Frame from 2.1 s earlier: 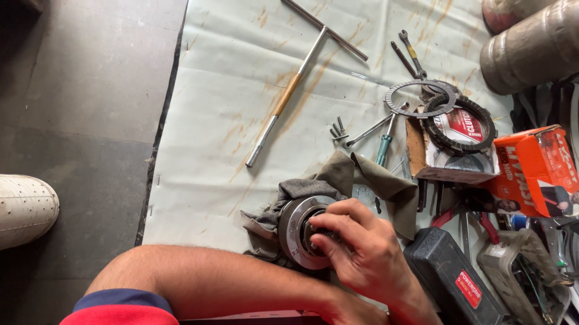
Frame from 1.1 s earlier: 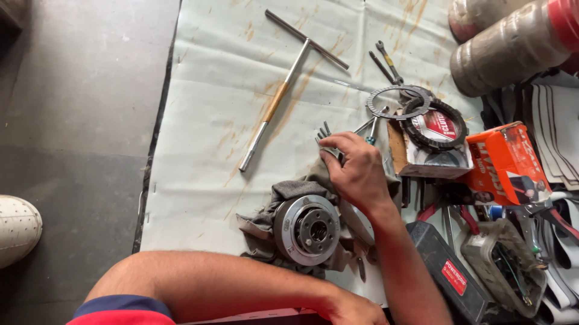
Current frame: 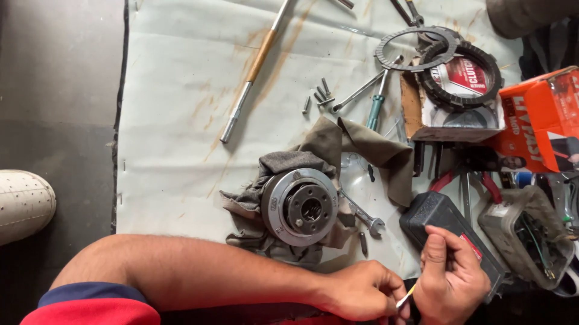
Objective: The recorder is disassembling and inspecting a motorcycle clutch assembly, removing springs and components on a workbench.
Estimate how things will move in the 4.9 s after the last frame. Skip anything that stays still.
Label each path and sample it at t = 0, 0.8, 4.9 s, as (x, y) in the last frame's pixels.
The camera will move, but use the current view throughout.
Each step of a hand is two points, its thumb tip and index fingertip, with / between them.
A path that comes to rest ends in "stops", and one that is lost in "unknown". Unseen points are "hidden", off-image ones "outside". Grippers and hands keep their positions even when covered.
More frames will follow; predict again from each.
round metal clutch lifter plate with holes: (309, 209) (309, 209) (371, 204)
short steel bolt: (299, 222) (299, 222) (383, 206)
small spanner with yellow band: (406, 296) (323, 245) (378, 233)
left hand: (395, 312)/(403, 313) (367, 310)/(375, 320) unknown
right hand: (432, 236)/(430, 231) (334, 255)/(325, 248) (402, 213)/(400, 200)

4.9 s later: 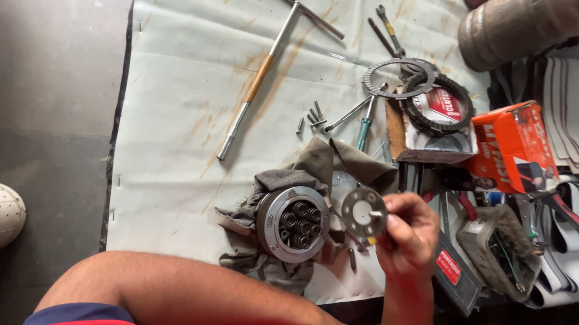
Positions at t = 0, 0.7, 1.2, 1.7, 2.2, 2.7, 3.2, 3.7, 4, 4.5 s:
round metal clutch lifter plate with holes: (364, 212) (291, 123) (300, 112) (311, 123) (279, 106) (268, 102) (288, 124) (303, 159) (304, 147) (299, 138)
short steel bolt: (375, 214) (298, 122) (315, 115) (321, 124) (295, 131) (301, 139) stops
small spanner with yellow band: (371, 239) (323, 171) (323, 163) (325, 178) (317, 172) (308, 166) stops
olive-grey wiping rag: (351, 162) (351, 162) (351, 162) (351, 162) (351, 162) (351, 162) (382, 180) (324, 166) (320, 162) (317, 153)
right hand: (393, 220)/(391, 208) (314, 120)/(315, 116) (327, 113)/(323, 105) (341, 121)/(334, 115) (304, 126)/(300, 121) (358, 155)/(364, 127) (426, 174)/(409, 178) (330, 148)/(330, 137) (324, 161)/(324, 148) (323, 151)/(321, 135)

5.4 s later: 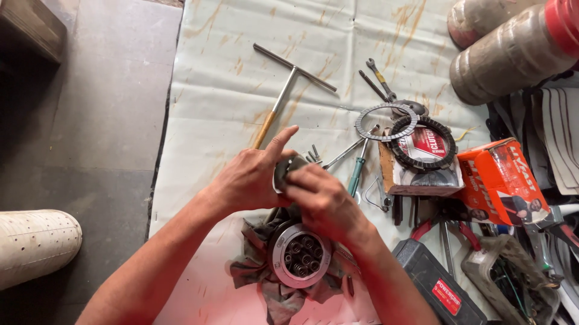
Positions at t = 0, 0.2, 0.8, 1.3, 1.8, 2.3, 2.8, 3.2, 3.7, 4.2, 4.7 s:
round metal clutch lifter plate with holes: (289, 174) (291, 179) (288, 182) (289, 188) (276, 181) (274, 173) (277, 160) stops
olive-grey wiping rag: (296, 168) (299, 175) (302, 210) (308, 209) (289, 210) (288, 209) (324, 220) (331, 209) (328, 212) (337, 227) (351, 212)
left hand: (289, 200)/(294, 126) (292, 201)/(300, 132) (291, 201)/(298, 144) (292, 205)/(296, 133) (287, 200)/(289, 127) (284, 189)/(286, 124) (286, 180)/(277, 122) (280, 153)/(269, 109) (287, 158)/(266, 103) (297, 220)/(294, 213) (279, 257)/(278, 239)
right hand: (305, 201)/(287, 186) (305, 195)/(296, 179) (305, 179)/(296, 164) (317, 176)/(309, 166) (312, 199)/(297, 187) (309, 205)/(297, 191) (340, 225)/(332, 216) (345, 214)/(343, 206) (338, 212)/(338, 199) (348, 209)/(349, 201) (322, 258)/(322, 238)

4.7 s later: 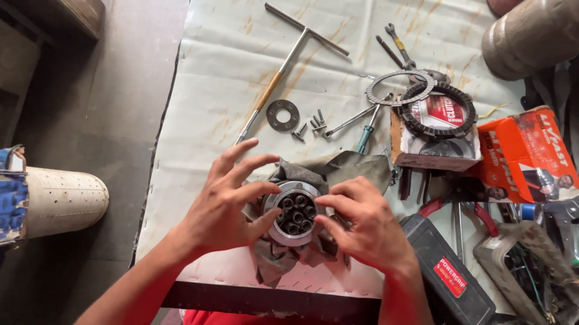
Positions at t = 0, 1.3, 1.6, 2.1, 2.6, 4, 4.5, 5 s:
olive-grey wiping rag: (357, 169) (357, 169) (357, 169) (357, 169) (357, 169) (357, 169) (339, 178) (386, 156)
bunch of dark clutch coil springs: (296, 214) (355, 187) (305, 220) (321, 216) (301, 219) (255, 172) (261, 165) (309, 161)
left hand: (275, 212)/(275, 194) (277, 225)/(273, 214) (279, 230)/(278, 217) (275, 229)/(277, 213) (281, 236)/(292, 208) (246, 143)/(273, 139) (235, 134)/(274, 137) (288, 124)/(327, 133)
right hand: (319, 220)/(320, 200) (345, 200)/(345, 176) (306, 236)/(305, 215) (307, 227)/(309, 211) (303, 222)/(299, 210) (262, 173)/(253, 148) (366, 182)/(369, 171) (398, 180)/(392, 162)

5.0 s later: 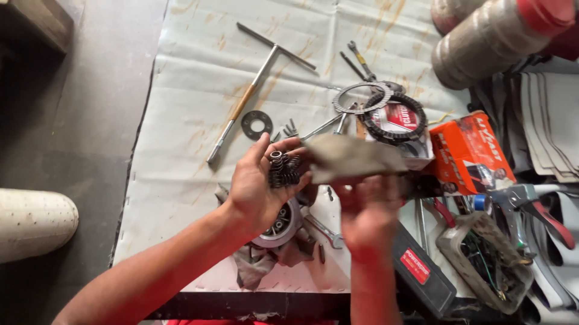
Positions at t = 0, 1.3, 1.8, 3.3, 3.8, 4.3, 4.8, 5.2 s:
olive-grey wiping rag: (351, 159) (320, 177) (298, 164) hidden (258, 121) (260, 137) (270, 134) (277, 131)
bunch of dark clutch coil springs: (283, 169) (333, 162) hidden hidden hidden (275, 126) (286, 116) (285, 167)
left hand: (261, 136)/(298, 143) (315, 138)/(319, 126) (294, 144)/(299, 155) (230, 93)/(252, 74) (239, 112)/(262, 93) (247, 126)/(264, 104) (256, 134)/(275, 103) (257, 133)/(273, 104)
right hand: (363, 181)/(357, 165) (346, 140)/(333, 140) (318, 152)/(323, 144) (234, 136)/(223, 94) (269, 108)/(277, 85) (320, 102)/(298, 93) (310, 124)/(282, 114) (317, 132)/(293, 119)

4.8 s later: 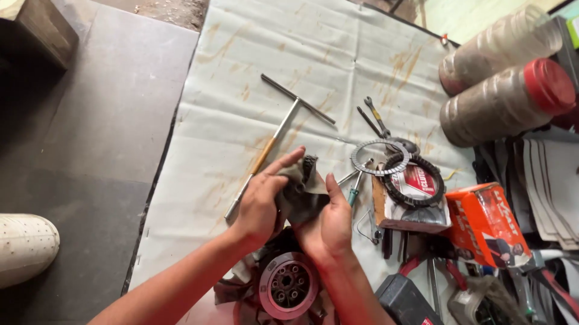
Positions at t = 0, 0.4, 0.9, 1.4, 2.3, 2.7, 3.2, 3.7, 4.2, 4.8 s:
olive-grey wiping rag: (301, 190) (303, 188) (267, 179) (286, 246) (248, 183) (279, 210) (271, 203) (230, 194) (243, 210) (297, 248)
bunch of dark clutch coil springs: (308, 164) (306, 216) (287, 201) (279, 207) (316, 183) (325, 191) (326, 192) (394, 203) (337, 186) (290, 172)
left hand: (280, 182)/(299, 151) (284, 183)/(300, 154) (237, 151)/(260, 133) (247, 221)/(265, 250) (234, 156)/(254, 138) (287, 219)/(295, 198) (280, 209)/(273, 204) (241, 159)/(234, 169) (253, 201)/(241, 198) (283, 272)/(290, 253)
right hand: (332, 174)/(303, 161) (333, 179)/(312, 165) (317, 175)/(286, 174) (280, 192)/(269, 183) (320, 172)/(317, 158) (329, 178)/(327, 165) (344, 167)/(334, 172) (411, 167)/(418, 174) (433, 268)/(452, 231) (295, 161)/(294, 152)

